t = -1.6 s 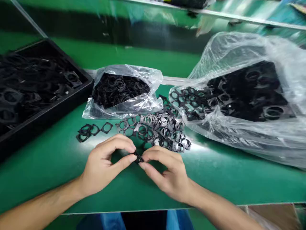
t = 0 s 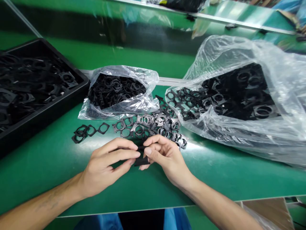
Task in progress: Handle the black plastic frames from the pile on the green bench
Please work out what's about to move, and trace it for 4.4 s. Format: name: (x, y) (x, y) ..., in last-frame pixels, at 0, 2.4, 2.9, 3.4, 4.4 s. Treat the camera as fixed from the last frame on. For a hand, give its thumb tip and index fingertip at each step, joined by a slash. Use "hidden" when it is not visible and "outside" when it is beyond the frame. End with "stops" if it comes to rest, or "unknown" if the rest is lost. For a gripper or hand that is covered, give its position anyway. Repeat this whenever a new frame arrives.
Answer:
black plastic frame: (103, 128) hidden (139, 161) (146, 154) (140, 143)

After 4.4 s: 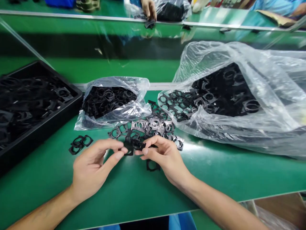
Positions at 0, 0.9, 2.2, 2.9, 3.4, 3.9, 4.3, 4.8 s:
black plastic frame: (131, 148) (132, 152) (132, 155) (133, 156) (132, 160) (134, 155) stops
left hand: (122, 151)/(124, 145) (123, 150)/(127, 151) (125, 153)/(125, 155) (126, 152)/(126, 151) (123, 154)/(130, 155) (123, 154)/(133, 151) (127, 157)/(128, 157) (128, 154)/(129, 155)
right hand: (139, 149)/(146, 149) (133, 158)/(140, 156) (135, 158)/(135, 156) (136, 159)/(136, 161) (136, 159)/(143, 160) (143, 154)/(135, 150) (141, 155)/(135, 154) (138, 157)/(137, 155)

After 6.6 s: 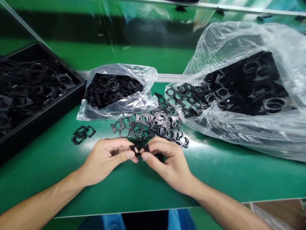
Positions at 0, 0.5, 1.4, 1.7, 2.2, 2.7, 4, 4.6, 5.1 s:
left hand: (135, 151)/(137, 154) (135, 151)/(136, 158) (137, 155)/(136, 160) (134, 149)/(137, 148) (136, 152)/(138, 145) (136, 149)/(135, 146) (136, 152)/(131, 159) (137, 156)/(135, 162) (137, 156)/(138, 151)

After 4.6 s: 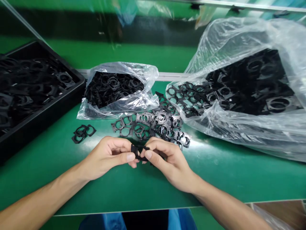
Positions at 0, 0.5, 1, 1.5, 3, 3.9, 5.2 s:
left hand: (138, 156)/(135, 161) (138, 156)/(138, 151) (137, 158)/(135, 158) (136, 151)/(135, 149) (134, 151)/(136, 148) (134, 151)/(135, 153) (130, 151)/(140, 150)
right hand: (144, 150)/(142, 159) (144, 149)/(145, 162) (142, 154)/(140, 155) (141, 153)/(140, 150) (138, 156)/(141, 154) (140, 157)/(139, 158) (147, 154)/(139, 152)

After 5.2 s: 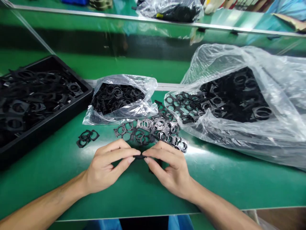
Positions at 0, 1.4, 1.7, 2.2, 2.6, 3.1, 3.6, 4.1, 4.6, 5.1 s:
black rectangular frame with round hole: (154, 166) (155, 173) (145, 165) (137, 155) (141, 158) (141, 158) (146, 153) (143, 154) (142, 159) (142, 158)
small black plastic ring frame: (86, 135) (86, 135) (86, 135) (86, 135) (86, 132) (103, 137) (135, 142) (139, 155) (140, 159) (140, 158)
left hand: (132, 155)/(141, 153) (32, 84)/(39, 85) (141, 157)/(144, 155) (132, 150)/(136, 153) (97, 133)/(96, 132) (102, 137)/(108, 133) (131, 146)/(139, 144) (133, 151)/(138, 155) (135, 155)/(139, 160) (135, 152)/(138, 157)
right hand: (147, 158)/(140, 156) (156, 176)/(154, 169) (146, 168)/(139, 160) (138, 159)/(137, 154) (145, 154)/(146, 160) (143, 156)/(146, 158) (152, 153)/(149, 150) (146, 155)/(147, 153) (142, 163)/(146, 162) (143, 162)/(146, 162)

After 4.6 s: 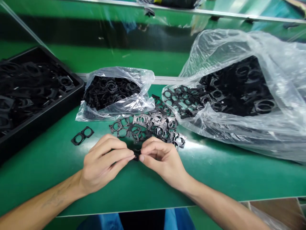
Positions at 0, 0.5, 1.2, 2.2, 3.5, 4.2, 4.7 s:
left hand: (130, 151)/(133, 155) (129, 148)/(132, 152) (130, 147)/(129, 150) (131, 149)/(131, 151) (132, 150)/(134, 151) (134, 149)/(136, 151) (134, 148)/(134, 158)
right hand: (136, 158)/(141, 157) (137, 158)/(141, 158) (140, 154)/(141, 158) (139, 156)/(140, 161) (144, 152)/(139, 154) (140, 152)/(139, 156) (138, 157)/(137, 155)

